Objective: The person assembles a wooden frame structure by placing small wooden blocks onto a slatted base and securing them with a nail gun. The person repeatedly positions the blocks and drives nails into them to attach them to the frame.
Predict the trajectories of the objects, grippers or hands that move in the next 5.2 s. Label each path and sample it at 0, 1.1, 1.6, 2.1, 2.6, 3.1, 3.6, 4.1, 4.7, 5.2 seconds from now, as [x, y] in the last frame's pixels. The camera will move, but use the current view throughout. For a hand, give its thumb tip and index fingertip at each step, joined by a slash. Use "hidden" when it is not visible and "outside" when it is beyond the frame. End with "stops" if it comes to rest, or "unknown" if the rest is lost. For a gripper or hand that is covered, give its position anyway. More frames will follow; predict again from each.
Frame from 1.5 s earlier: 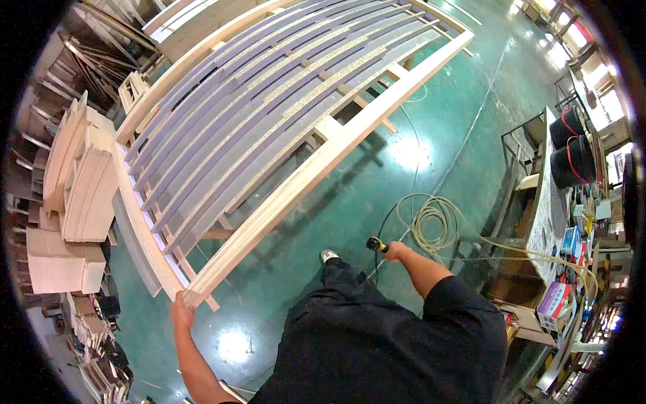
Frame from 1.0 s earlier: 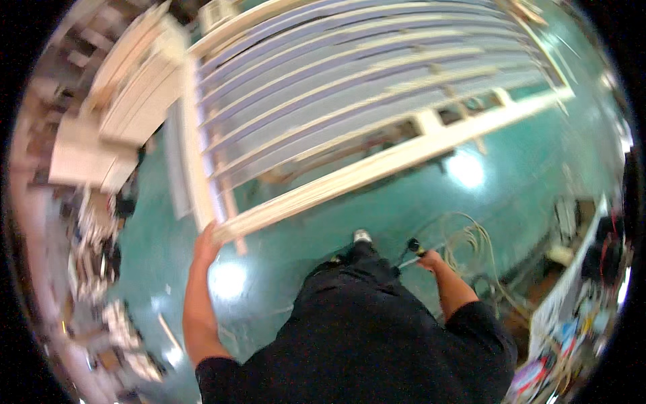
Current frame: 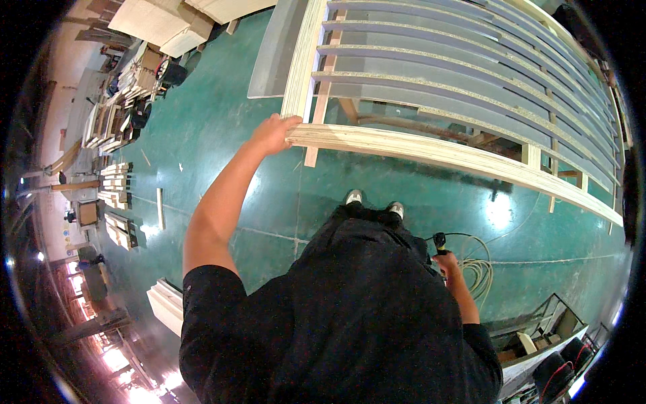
yellow-green pneumatic nail gun: [440, 245] [438, 237] [410, 229] [371, 132] [360, 114] [345, 121] [344, 123] [345, 124] [342, 124] [338, 123]
left hand: [288, 146]/[299, 122] [288, 141]/[287, 111] [299, 112]/[300, 117] [305, 114]/[306, 117] [297, 143]/[297, 128] [305, 145]/[302, 132] [307, 144]/[304, 132] [307, 144]/[301, 133] [307, 145]/[302, 134] [287, 117]/[302, 101]
right hand: [431, 256]/[437, 256] [429, 250]/[435, 249] [399, 242]/[409, 243] [349, 149]/[364, 147] [359, 135]/[371, 124] [351, 141]/[357, 117] [348, 148]/[355, 121] stops

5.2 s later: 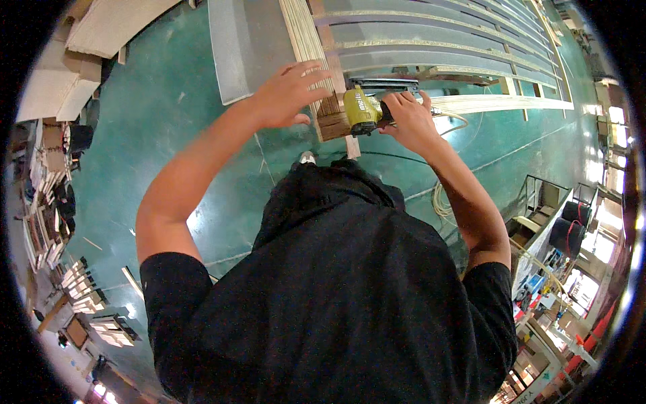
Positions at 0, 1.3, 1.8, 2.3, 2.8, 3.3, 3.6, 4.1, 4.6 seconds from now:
yellow-green pneumatic nail gun: [367, 108] [363, 110] [365, 113] [405, 97] [380, 115] [375, 111] stops
left hand: [303, 119]/[325, 92] [306, 126]/[331, 106] [324, 149]/[329, 104] [327, 141]/[332, 104] stops
right hand: [384, 128]/[388, 103] [381, 119]/[383, 105] [384, 131]/[386, 103] [414, 114]/[415, 98] [400, 119]/[380, 104] [390, 121]/[372, 101] stops

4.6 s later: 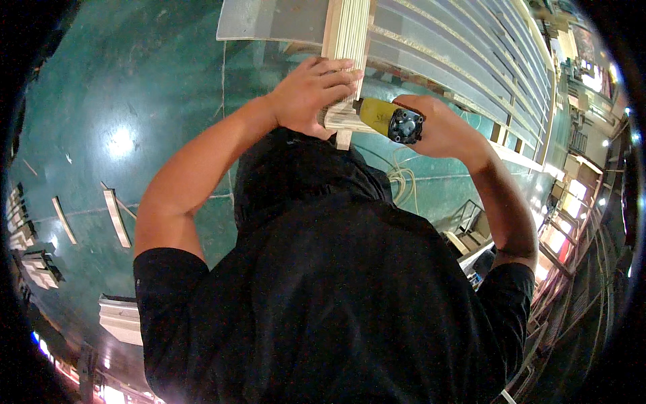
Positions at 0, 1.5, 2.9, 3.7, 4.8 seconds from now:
yellow-green pneumatic nail gun: [392, 119] [397, 127] [343, 220] [410, 235] [513, 187]
left hand: [329, 127]/[354, 90] [329, 127]/[355, 88] [355, 103]/[353, 95] [474, 204]/[472, 202] [528, 168]/[536, 158]
right hand: [403, 138]/[393, 107] [404, 151]/[392, 113] [334, 224]/[332, 228] [406, 236]/[403, 238] [512, 189]/[513, 187]

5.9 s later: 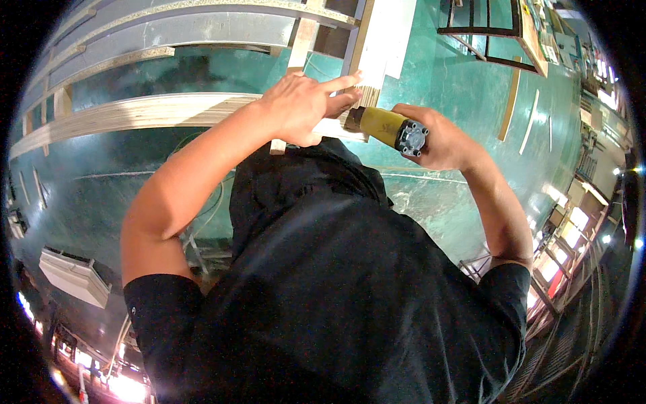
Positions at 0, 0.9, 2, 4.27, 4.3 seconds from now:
yellow-green pneumatic nail gun: [392, 129] [393, 128] [361, 208] [257, 320] [257, 320]
left hand: [310, 130]/[360, 89] [312, 128]/[362, 92] [311, 130]/[341, 113] [267, 215]/[272, 208] [260, 214]/[263, 207]
right hand: [406, 149]/[395, 123] [409, 150]/[394, 121] [350, 216]/[359, 205] [324, 367]/[326, 368] [325, 364]/[327, 365]

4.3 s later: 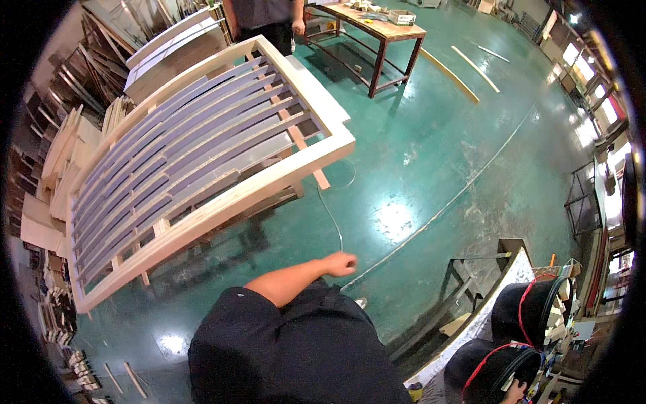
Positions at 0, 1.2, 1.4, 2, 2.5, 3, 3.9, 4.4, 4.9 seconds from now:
small plywood block: hidden hidden hidden [356, 255] [263, 245] [257, 242] [256, 248] [257, 250] [235, 269]
small plywood block: hidden hidden hidden [368, 218] [216, 226] [244, 202] [261, 199] [253, 182] [263, 185]
left hand: [353, 270]/[353, 266] [324, 289]/[320, 289] [328, 288]/[323, 288] [326, 236]/[340, 238] [278, 256]/[264, 242] [241, 241]/[248, 232] [243, 246]/[246, 240] [246, 249]/[247, 242] [222, 273]/[224, 263]
right hand: [518, 380]/[521, 380] [495, 385]/[510, 377] [519, 372]/[535, 366] [359, 220]/[371, 204] [226, 238]/[206, 211] [251, 218]/[237, 190] [268, 217]/[250, 189] [261, 211]/[252, 182] [267, 199]/[256, 169]

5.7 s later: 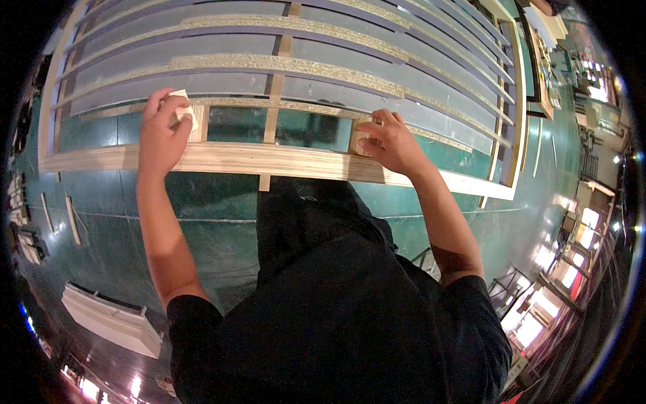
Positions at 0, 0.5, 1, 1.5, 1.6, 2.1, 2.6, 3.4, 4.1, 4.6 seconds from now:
small plywood block: [184, 110] [195, 113] [192, 109] [193, 111] [195, 110] [197, 114] [195, 114] [166, 98] hidden hidden
small plywood block: [363, 139] [371, 129] [350, 122] [349, 124] [350, 124] [356, 130] [349, 126] [317, 103] [344, 96] [307, 74]
left hand: [185, 117]/[185, 106] [199, 125]/[191, 98] [196, 118]/[188, 96] [198, 118]/[189, 98] [200, 119]/[191, 98] [205, 122]/[193, 103] [200, 121]/[187, 103] [196, 64]/[190, 46] [378, 67]/[380, 52] [224, 129]/[214, 122]
right hand: [367, 147]/[360, 128] [359, 139]/[374, 115] [351, 141]/[366, 115] [350, 139]/[369, 113] [350, 141]/[367, 114] [351, 143]/[368, 117] [350, 143]/[359, 113] [317, 138]/[341, 104] [349, 143]/[381, 120] [392, 325]/[391, 331]

